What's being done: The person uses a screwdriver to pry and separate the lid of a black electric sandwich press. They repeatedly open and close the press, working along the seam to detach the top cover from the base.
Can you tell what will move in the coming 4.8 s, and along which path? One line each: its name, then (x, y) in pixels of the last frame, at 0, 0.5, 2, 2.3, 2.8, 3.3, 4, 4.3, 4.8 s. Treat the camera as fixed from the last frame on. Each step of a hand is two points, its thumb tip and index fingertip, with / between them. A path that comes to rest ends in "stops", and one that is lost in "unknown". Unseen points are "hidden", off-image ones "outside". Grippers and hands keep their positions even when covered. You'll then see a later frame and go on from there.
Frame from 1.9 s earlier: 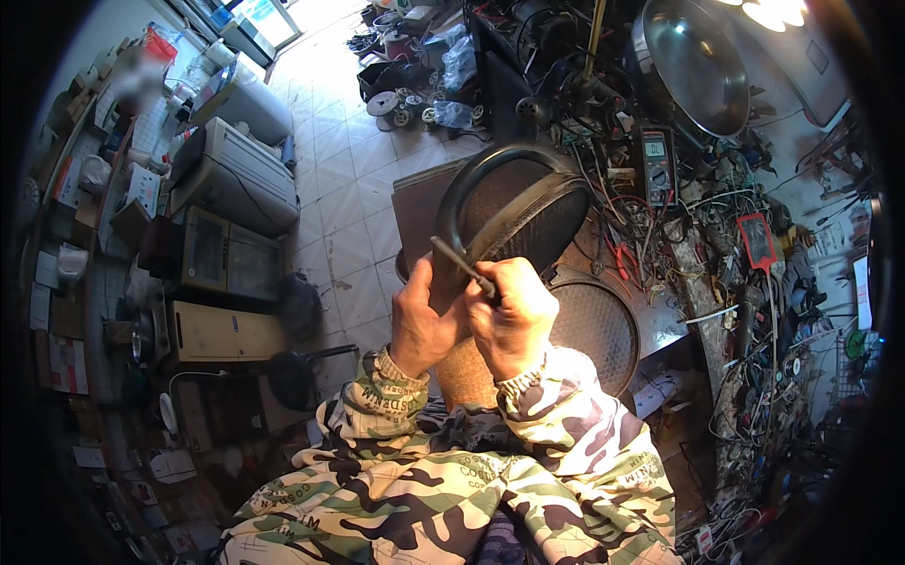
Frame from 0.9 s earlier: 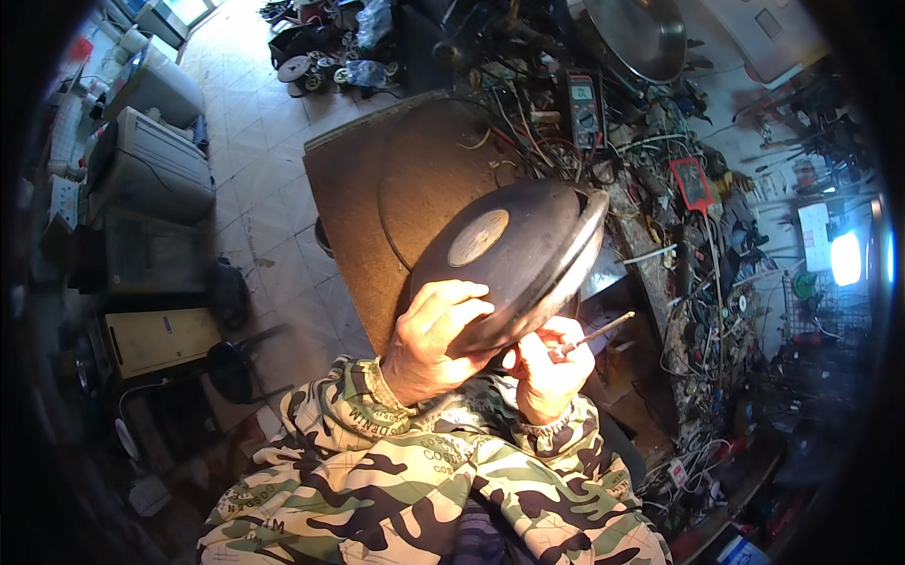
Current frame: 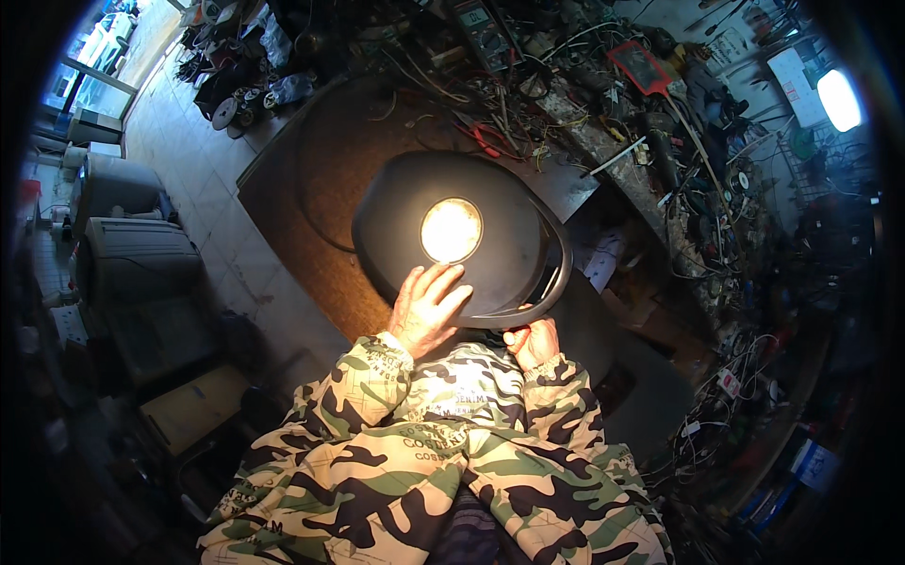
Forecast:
black electric sandwich press: (460, 240) (421, 210) stops
red-handled screwdriver: (520, 329) hidden hidden (535, 180) stops
black power plug with cord: hidden hidden hidden hidden (428, 76) (435, 38) (408, 57) (411, 62) (408, 54)
left hand: (453, 328)/(467, 287) (415, 298)/(422, 253) (360, 286)/(331, 286) stops
right hand: (524, 306)/(514, 312) (487, 278)/(478, 290) (470, 138)/(449, 128) (471, 137)/(452, 125) (407, 94)/(419, 73) (411, 44)/(425, 45) (409, 70)/(418, 48) (391, 71)/(404, 64) (394, 61)/(418, 48)

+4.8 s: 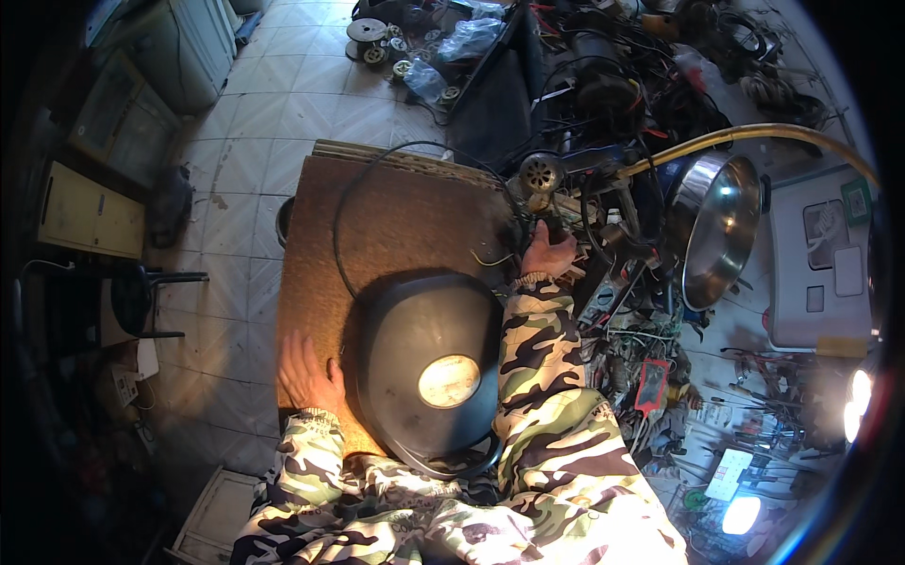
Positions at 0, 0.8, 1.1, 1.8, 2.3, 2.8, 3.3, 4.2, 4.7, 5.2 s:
black electric sandwich press: (431, 370) (431, 370) (431, 370) (431, 370) (440, 369) (424, 373) (407, 366) stops
left hand: (328, 361)/(307, 336) (328, 362)/(306, 338) (326, 359)/(303, 334) (318, 352)/(306, 330) (376, 398)/(347, 367) (353, 382)/(343, 361) (343, 382)/(327, 361) (342, 393)/(339, 373) (337, 395)/(334, 373) (339, 394)/(333, 369)
right hand: (540, 223)/(562, 232) (540, 210)/(565, 211) (537, 206)/(549, 204) (480, 450)/(475, 448) (493, 430)/(502, 421) (448, 447)/(454, 453) (449, 431)/(456, 437) (475, 299)/(475, 287) (473, 303)/(480, 293) (533, 212)/(535, 228)

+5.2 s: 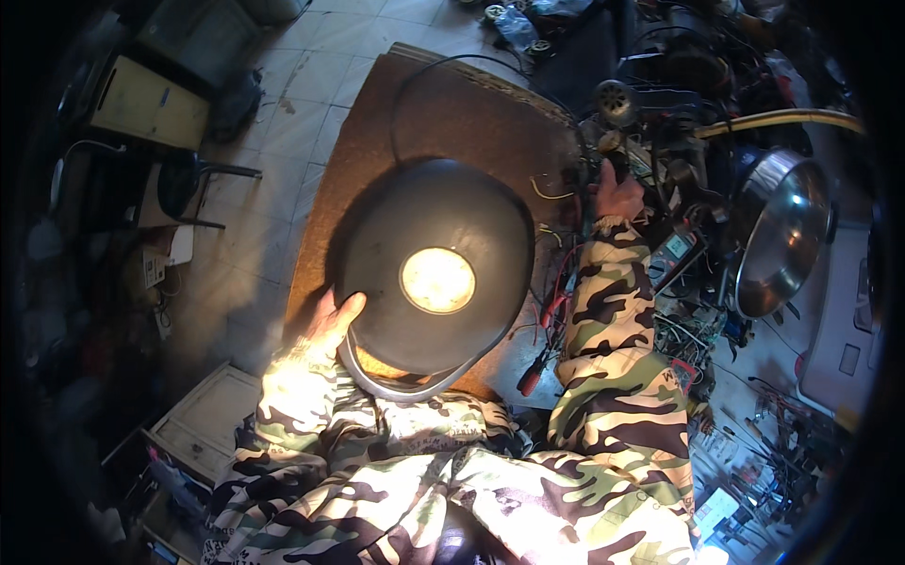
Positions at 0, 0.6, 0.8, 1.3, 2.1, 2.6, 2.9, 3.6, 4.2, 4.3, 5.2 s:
black electric sandwich press: (436, 277) (430, 280) (431, 279) (431, 280) (428, 272) (427, 274) (434, 277) (430, 276) (438, 283) (440, 290) (466, 231)
left hand: (359, 298)/(361, 274) (357, 302)/(361, 283) (356, 301)/(360, 283) (353, 304)/(357, 285) (356, 293)/(360, 272) (369, 290)/(343, 269) (373, 295)/(349, 271) (368, 290)/(349, 257) (374, 380)/(382, 368) (376, 386)/(382, 376) (569, 53)/(530, 37)
right hand: (602, 161)/(602, 180) (610, 144)/(597, 163) (600, 153)/(607, 174) (600, 151)/(608, 171) (510, 238)/(481, 235) (477, 246)/(441, 250) (519, 251)/(482, 252) (461, 363)/(455, 367) (469, 377)/(471, 372) (473, 379)/(475, 373) (463, 339)/(463, 331)

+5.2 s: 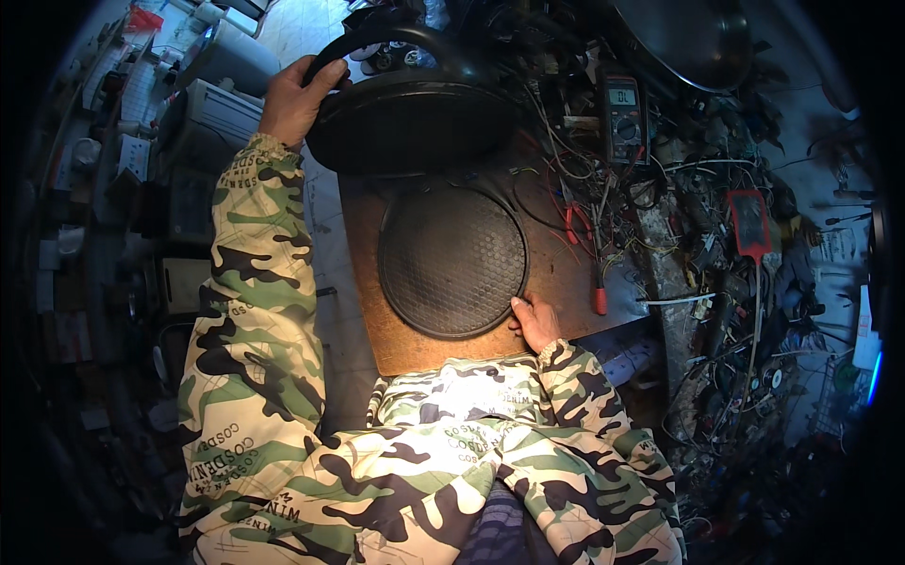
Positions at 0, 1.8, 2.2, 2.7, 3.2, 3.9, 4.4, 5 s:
black electric sandwich press: (438, 205) (410, 171) (421, 178) (446, 181) (447, 182) (449, 191) stops
left hand: (343, 63)/(342, 71) (333, 64)/(360, 81) (336, 74)/(360, 85) (341, 105)/(351, 97) (337, 105)/(344, 106) (313, 104)/(322, 99) (318, 97)/(330, 97) (320, 98)/(333, 96)
right hand: (514, 301)/(519, 298) (370, 317)/(357, 296) (458, 320)/(456, 310) (526, 303)/(530, 302) (546, 294)/(542, 289) (548, 288)/(539, 295) (558, 302)/(543, 312) (560, 304)/(545, 315)

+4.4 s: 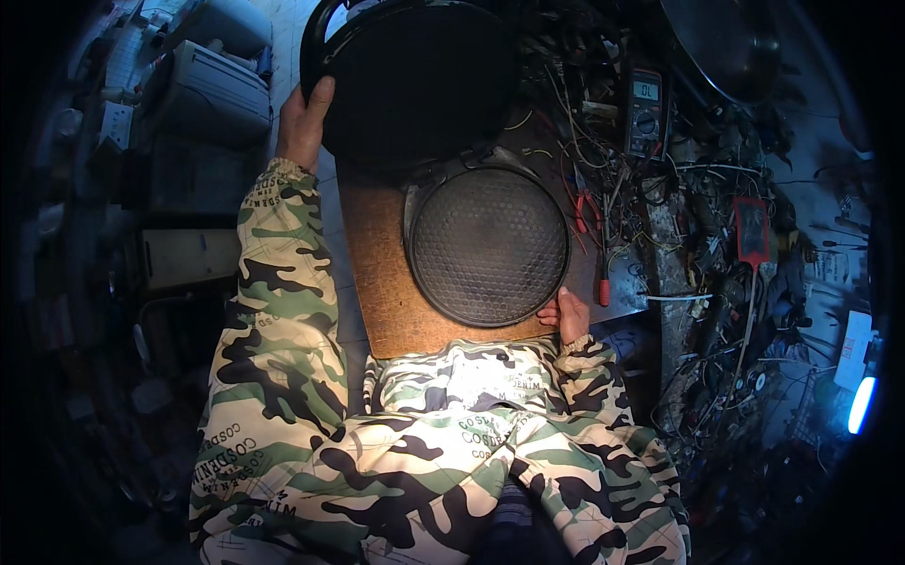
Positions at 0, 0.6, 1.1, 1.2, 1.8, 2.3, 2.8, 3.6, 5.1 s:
black electric sandwich press: (457, 172) (458, 177) (463, 184) (458, 183) (449, 163) (453, 160) (455, 171) (418, 179) (423, 185)
left hand: (324, 76)/(336, 73) (327, 78)/(339, 73) (323, 80)/(332, 70) (324, 82)/(333, 75) (354, 83)/(360, 88) (341, 85)/(350, 82) (318, 89)/(316, 75) (263, 100)/(270, 90) (229, 145)/(242, 122)
right hand: (561, 287)/(546, 294) (563, 289)/(547, 298) (560, 293)/(544, 302) (560, 294)/(546, 305) (396, 256)/(405, 240) (391, 256)/(398, 247) (527, 296)/(532, 295) (573, 276)/(581, 269) (511, 294)/(515, 290)

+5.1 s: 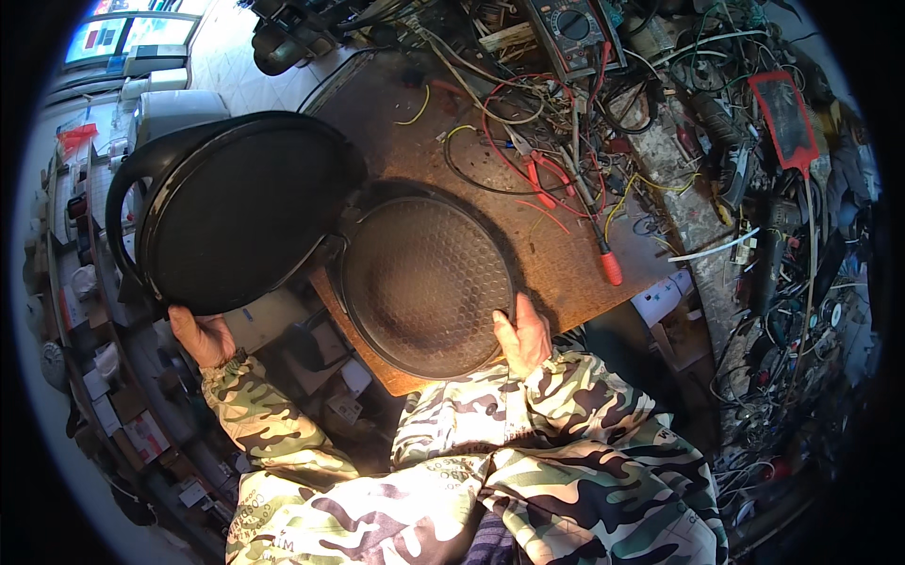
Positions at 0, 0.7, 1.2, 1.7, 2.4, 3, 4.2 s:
black electric sandwich press: (337, 251) (370, 227) (355, 234) (346, 236) (340, 241) (277, 235) (268, 251)
left hand: (168, 315)/(170, 280) (165, 296)/(176, 264) (162, 300)/(171, 265) (159, 302)/(171, 267) (192, 283)/(191, 254) (197, 266)/(212, 231) (219, 265)/(224, 236)
right hand: (492, 316)/(500, 304) (521, 304)/(534, 287) (584, 276)/(590, 271) (638, 242)/(645, 235) (591, 232)/(596, 223) (191, 283)/(182, 276) (200, 256)/(205, 248)

